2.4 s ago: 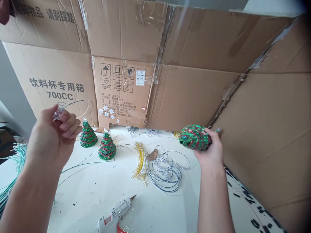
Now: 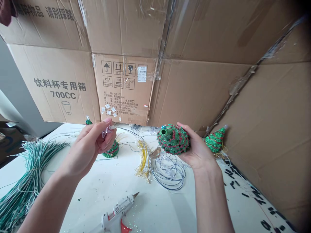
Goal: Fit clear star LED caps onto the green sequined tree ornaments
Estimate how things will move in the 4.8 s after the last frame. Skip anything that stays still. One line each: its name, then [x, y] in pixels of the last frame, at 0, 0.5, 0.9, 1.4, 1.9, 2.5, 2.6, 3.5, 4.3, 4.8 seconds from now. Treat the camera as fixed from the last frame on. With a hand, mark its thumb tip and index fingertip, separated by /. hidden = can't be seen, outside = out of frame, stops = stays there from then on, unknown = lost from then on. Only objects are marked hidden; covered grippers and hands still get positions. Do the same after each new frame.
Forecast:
green sequined tree ornament: [173, 139] [176, 139] [175, 139] [169, 140] [127, 154] [122, 158] [123, 157] [122, 160] [125, 166] [125, 166]
clear star LED with wires: [106, 131] [108, 132] [114, 133] [123, 129] [121, 127] [119, 127] [116, 125] [110, 122] [136, 146] [138, 146]
left hand: [114, 118]/[102, 144] [115, 119]/[103, 145] [114, 122]/[111, 148] [125, 127]/[127, 140] [125, 128]/[124, 130] [123, 127]/[123, 131] [122, 126]/[121, 129] [116, 123]/[114, 130] [138, 148]/[137, 155] [140, 148]/[139, 146]
right hand: [176, 124]/[178, 124] [176, 123]/[176, 124] [177, 124]/[177, 124] [172, 127]/[173, 129] [133, 138]/[133, 144] [127, 143]/[125, 145] [127, 143]/[124, 146] [127, 149]/[127, 150] [141, 133]/[139, 134] [148, 149]/[144, 150]

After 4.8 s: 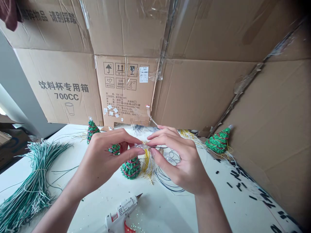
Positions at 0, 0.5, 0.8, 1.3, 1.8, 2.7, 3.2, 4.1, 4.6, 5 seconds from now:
clear star LED with wires: [142, 147] [141, 149] [141, 149] [143, 148] [146, 149] [147, 151] [144, 152] stops
left hand: [143, 148]/[143, 147] [140, 142]/[145, 146] [140, 141]/[147, 147] [141, 144]/[150, 142] [144, 150]/[150, 146] [144, 148]/[149, 146] [141, 147]/[145, 147] [141, 146]/[145, 147] [140, 146]/[146, 149] [139, 144]/[144, 146]
right hand: [152, 150]/[147, 151] [154, 155]/[153, 159] [150, 154]/[151, 161] [148, 151]/[146, 154] [148, 149]/[147, 154] [148, 150]/[147, 155] [144, 147]/[147, 156] [144, 151]/[145, 155] [145, 151]/[144, 156] [147, 147]/[144, 156]

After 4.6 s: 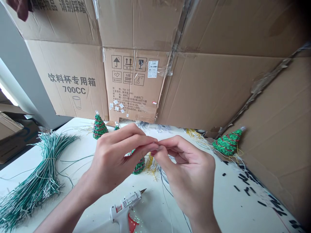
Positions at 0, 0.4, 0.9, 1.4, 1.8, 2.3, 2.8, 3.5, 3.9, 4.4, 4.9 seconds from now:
clear star LED with wires: [156, 148] [155, 148] [150, 141] [154, 140] [155, 132] [157, 137] [156, 141] [156, 147] [162, 146] [175, 129] [189, 124]
left hand: [151, 142]/[158, 145] [150, 141]/[156, 142] [147, 137]/[151, 139] [149, 139]/[151, 141] [146, 138]/[157, 142] [147, 140]/[158, 144] [149, 146]/[153, 136] [150, 149]/[159, 143] [147, 145]/[162, 150] [135, 125]/[134, 119] [135, 129]/[133, 132]
right hand: [155, 148]/[155, 153] [158, 144]/[155, 153] [157, 145]/[154, 147] [164, 139]/[163, 143] [180, 125]/[182, 128] [167, 145]/[161, 147] [166, 150]/[165, 157] [169, 148]/[167, 154] [165, 147]/[160, 146] [180, 131]/[179, 131] [193, 127]/[193, 127]

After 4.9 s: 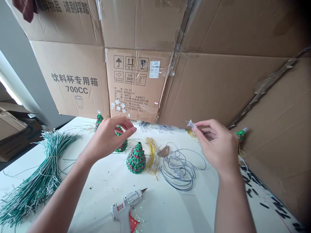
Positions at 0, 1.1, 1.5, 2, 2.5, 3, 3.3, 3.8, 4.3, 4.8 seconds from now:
green sequined tree ornament: [136, 159] [136, 159] [136, 159] [136, 159] [136, 159] [136, 159] [136, 159] [136, 159] [136, 159] [135, 138]
clear star LED with wires: hidden [175, 149] [239, 122] [239, 124] [225, 134] [201, 122] [218, 124] [179, 109] [143, 138] [145, 139]
left hand: [136, 128]/[135, 131] [139, 132]/[133, 136] [141, 125]/[138, 129] [145, 129]/[143, 131] [155, 136]/[155, 120] [148, 152]/[141, 161] [131, 154]/[127, 161] [128, 125]/[126, 129] [136, 131]/[138, 139] [139, 140]/[137, 138]
right hand: [195, 127]/[195, 127] [172, 144]/[173, 140] [222, 119]/[236, 120] [225, 120]/[244, 119] [202, 133]/[218, 129] [189, 122]/[195, 122] [217, 116]/[215, 123] [182, 109]/[182, 112] [140, 152]/[144, 140] [137, 140]/[148, 137]

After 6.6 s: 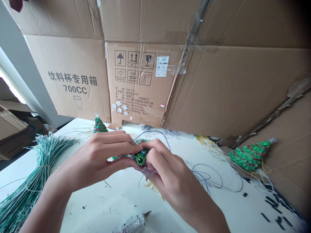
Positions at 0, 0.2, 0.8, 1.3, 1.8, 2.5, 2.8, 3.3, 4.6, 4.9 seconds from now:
green sequined tree ornament: [140, 154] [136, 160] [133, 166] stops
clear star LED with wires: [148, 172] [147, 159] [146, 156] [209, 135] [236, 126] [194, 121] [242, 124] [197, 128] [155, 142] [155, 142]
left hand: [137, 161]/[145, 156] [137, 151]/[138, 154] [137, 154]/[133, 155] [131, 144]/[131, 147] [132, 135]/[131, 135] [122, 125]/[123, 130] [130, 133]/[142, 133] [134, 131]/[145, 128] [138, 143]/[138, 145] [139, 144]/[142, 143]
right hand: [150, 163]/[157, 174] [139, 158]/[152, 160] [133, 158]/[145, 157] [202, 123]/[188, 134] [250, 115]/[224, 115] [196, 116]/[185, 116] [261, 116]/[241, 112] [192, 125]/[195, 126] [145, 140]/[143, 145] [144, 142]/[142, 145]

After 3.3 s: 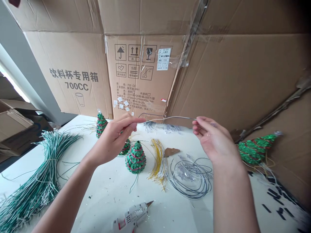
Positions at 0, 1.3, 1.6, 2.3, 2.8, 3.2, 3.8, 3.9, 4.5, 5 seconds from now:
green sequined tree ornament: [136, 158] [136, 158] [136, 158] [136, 158] [136, 159] [137, 159] [133, 151] [134, 151] [135, 151] [138, 153]
clear star LED with wires: [199, 120] [157, 135] [157, 135] [155, 136] [154, 138] [158, 138] [166, 153] [166, 154] [175, 169] [173, 173]
left hand: [136, 124]/[147, 121] [140, 136]/[140, 138] [141, 137]/[144, 136] [144, 136]/[148, 133] [138, 158]/[140, 144] [149, 155]/[148, 154] [144, 144]/[143, 147] [145, 145]/[144, 147] [142, 143]/[142, 147] [142, 146]/[144, 149]
right hand: [195, 118]/[198, 119] [147, 134]/[145, 138] [146, 135]/[144, 138] [147, 133]/[145, 136] [148, 138]/[146, 143] [152, 136]/[150, 142] [159, 151]/[159, 160] [158, 153]/[156, 161] [155, 153]/[149, 162] [154, 156]/[151, 168]

